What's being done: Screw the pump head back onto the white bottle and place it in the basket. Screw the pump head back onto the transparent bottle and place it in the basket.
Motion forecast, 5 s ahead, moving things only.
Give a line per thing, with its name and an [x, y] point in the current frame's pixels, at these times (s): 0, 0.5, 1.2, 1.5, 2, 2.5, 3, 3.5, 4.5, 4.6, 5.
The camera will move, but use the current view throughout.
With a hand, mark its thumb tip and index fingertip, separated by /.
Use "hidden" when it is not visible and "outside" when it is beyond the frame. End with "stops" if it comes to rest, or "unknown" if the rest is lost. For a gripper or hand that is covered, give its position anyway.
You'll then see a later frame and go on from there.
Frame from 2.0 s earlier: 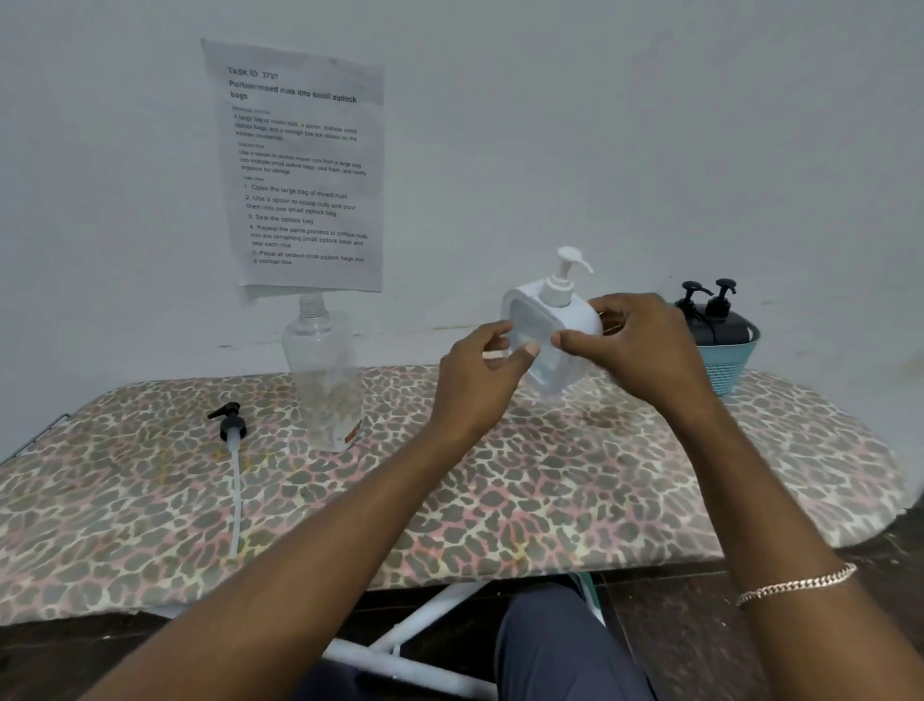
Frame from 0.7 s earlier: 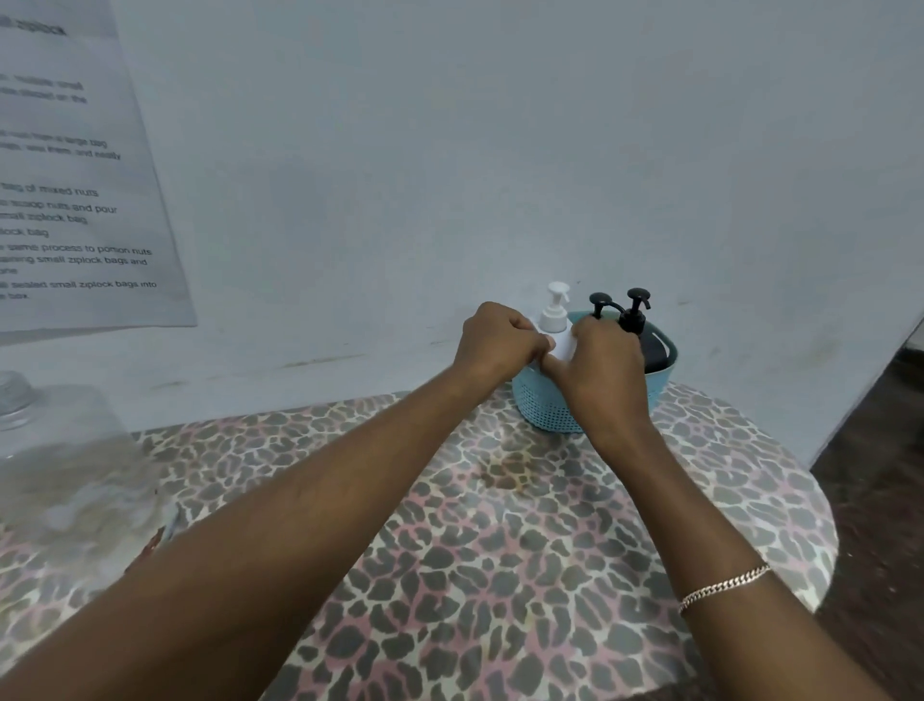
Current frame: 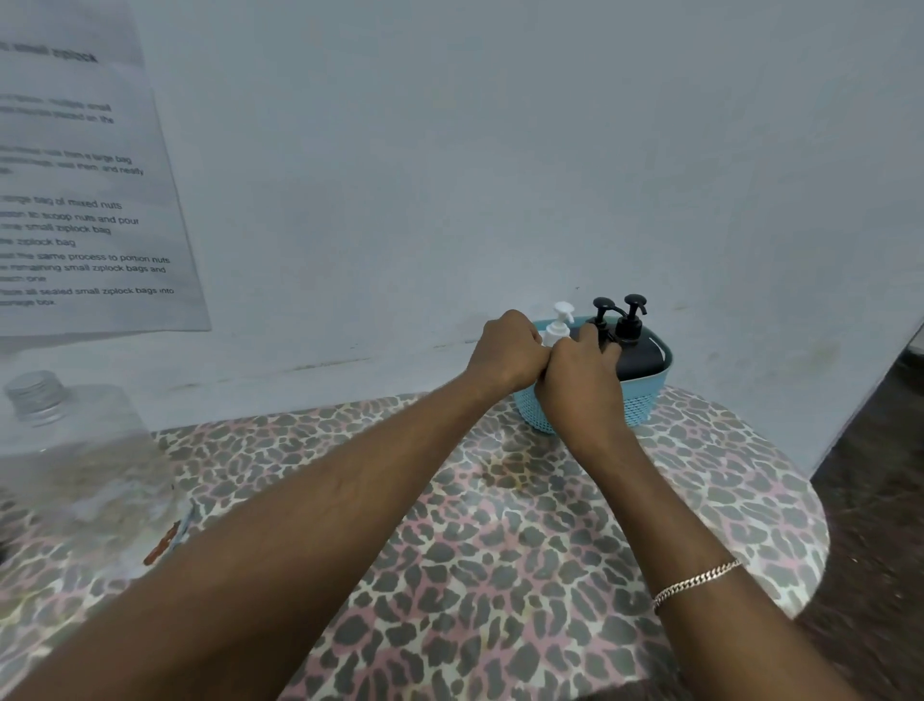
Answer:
left hand: [528, 357]/[526, 358] [533, 373]/[534, 361] [163, 547]/[159, 500] outside outside outside outside outside outside outside [33, 353]/outside
right hand: [568, 364]/[559, 360] [553, 377]/[558, 374] [268, 487]/[289, 434] outside/[3, 543] outside outside outside outside outside outside outside

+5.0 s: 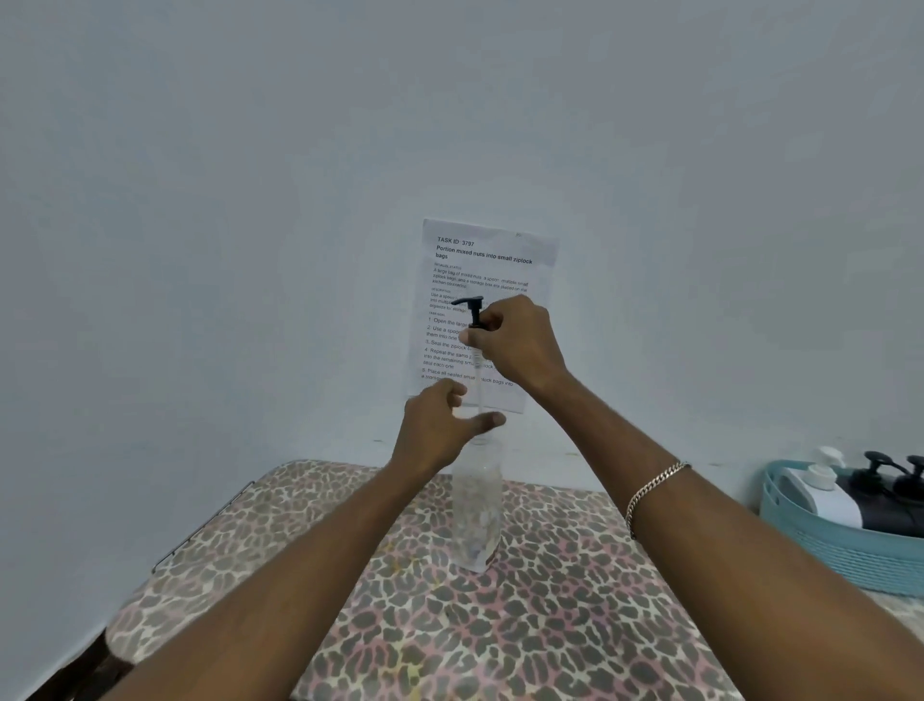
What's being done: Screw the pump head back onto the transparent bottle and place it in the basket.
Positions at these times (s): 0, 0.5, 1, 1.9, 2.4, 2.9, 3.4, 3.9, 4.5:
black pump head with tube: [475, 314] [483, 365] [494, 382] [550, 479] stops
transparent bottle: [478, 503] [479, 497] [500, 526] [542, 587] stops
left hand: [503, 414]/[464, 393] [515, 491]/[460, 454] [512, 519]/[483, 470] [552, 579]/[532, 510] stops
right hand: [465, 335]/[490, 345] [472, 384]/[495, 387] [486, 398]/[488, 389] [560, 494]/[543, 474] [545, 510]/[547, 483] [546, 513]/[534, 479] [546, 517]/[532, 479] [548, 514]/[531, 477] [535, 513]/[535, 483]

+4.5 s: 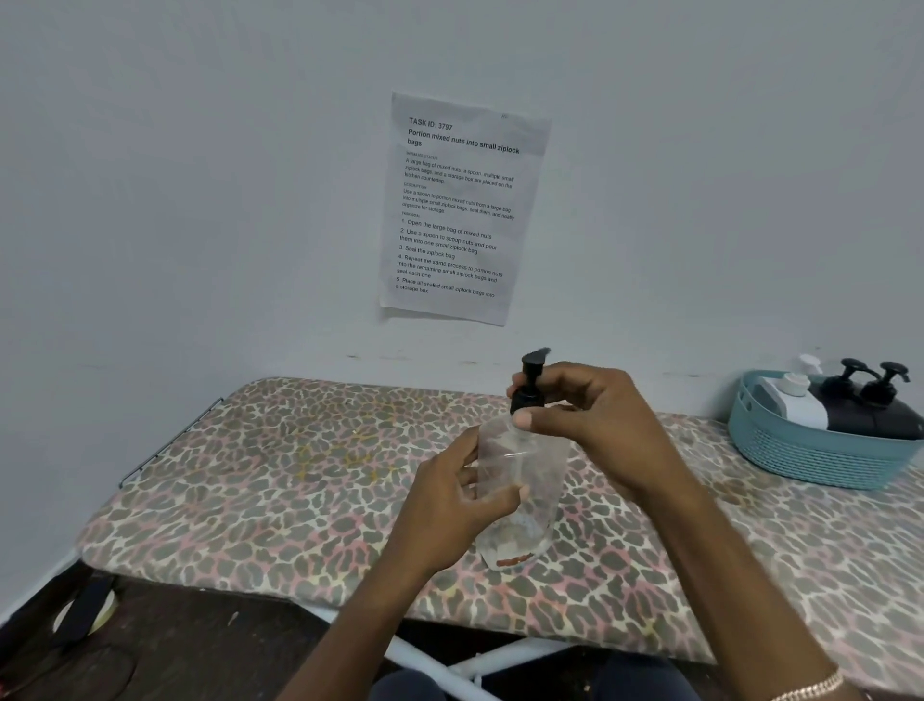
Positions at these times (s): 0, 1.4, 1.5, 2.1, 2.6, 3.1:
black pump head with tube: [530, 383] [529, 388] [529, 387] [549, 382] [712, 310] [736, 319]
transparent bottle: [520, 490] [517, 490] [516, 491] [540, 483] [687, 399] [723, 392]
left hand: [525, 480]/[511, 414] [521, 482]/[507, 417] [524, 479]/[508, 420] [545, 472]/[527, 418] [681, 386]/[652, 351] [698, 380]/[692, 355]
right hand: [517, 418]/[518, 388] [512, 410]/[517, 380] [511, 405]/[517, 376] [552, 462]/[546, 392] [681, 381]/[715, 336] [706, 363]/[758, 354]

